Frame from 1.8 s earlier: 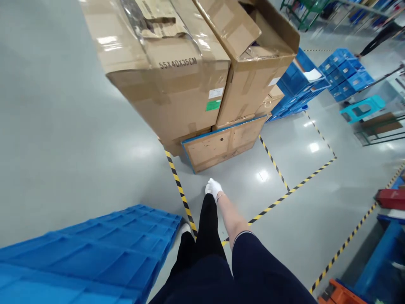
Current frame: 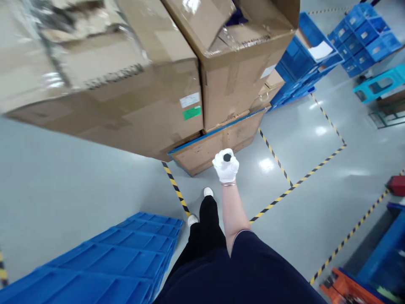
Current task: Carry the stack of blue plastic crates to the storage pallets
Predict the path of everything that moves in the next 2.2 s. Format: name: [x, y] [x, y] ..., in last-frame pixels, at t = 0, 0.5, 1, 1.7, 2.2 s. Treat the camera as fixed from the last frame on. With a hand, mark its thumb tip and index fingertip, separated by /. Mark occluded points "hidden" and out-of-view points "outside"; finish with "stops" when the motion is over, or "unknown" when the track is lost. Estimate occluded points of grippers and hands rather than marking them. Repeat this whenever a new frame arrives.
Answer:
small round black part: hidden [174, 265] [185, 281] [183, 300] outside

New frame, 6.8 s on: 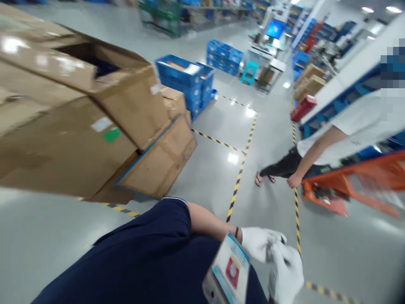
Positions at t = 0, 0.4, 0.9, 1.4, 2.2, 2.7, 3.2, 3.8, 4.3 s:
small round black part: hidden [291, 249] [309, 288] [305, 287] [296, 292] [291, 295] outside outside outside
left hand: [279, 235]/[280, 238] [288, 248]/[292, 242] [310, 285]/[305, 281] [297, 285]/[305, 284] unknown

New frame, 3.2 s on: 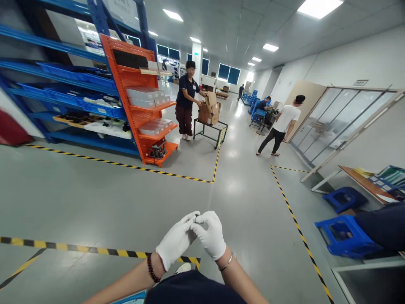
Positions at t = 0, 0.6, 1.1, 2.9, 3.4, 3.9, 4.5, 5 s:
small round black part: [197, 217] [232, 228] [239, 229] hidden hidden hidden hidden hidden
left hand: [199, 219]/[200, 213] [232, 225]/[235, 223] [239, 231]/[248, 234] unknown
right hand: [194, 223]/[194, 220] [228, 232]/[233, 222] [231, 235]/[243, 227] unknown

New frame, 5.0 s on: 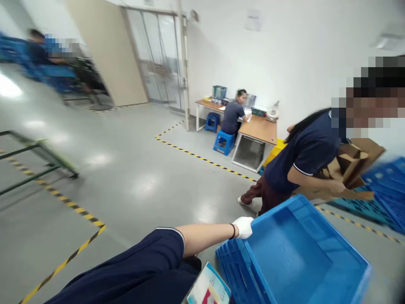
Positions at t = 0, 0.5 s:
stack of blue plastic crates: [294, 258] [272, 244]
left hand: [252, 231]/[254, 228] [243, 235]/[251, 219]

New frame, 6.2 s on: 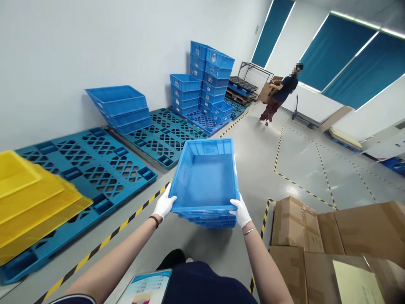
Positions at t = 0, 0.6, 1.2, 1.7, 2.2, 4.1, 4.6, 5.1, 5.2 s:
stack of blue plastic crates: [206, 182] [219, 150] [227, 139] [230, 138] [233, 133] [258, 160] [247, 156] [232, 146] [227, 142]
left hand: [173, 195]/[167, 184] [201, 164]/[193, 158] [223, 163]/[211, 161] [233, 159]/[222, 160] [237, 155]/[228, 156] unknown

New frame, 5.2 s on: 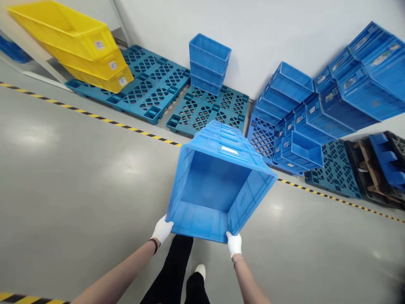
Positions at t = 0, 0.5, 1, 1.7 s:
stack of blue plastic crates: [218, 182] [232, 172] [249, 94] [250, 68]
left hand: [170, 226]/[173, 220] [183, 196]/[184, 183] [210, 102]/[204, 79] [222, 38]/[217, 43]
right hand: [228, 234]/[228, 234] [247, 212]/[247, 215] [279, 127]/[289, 122] [259, 92]/[267, 94]

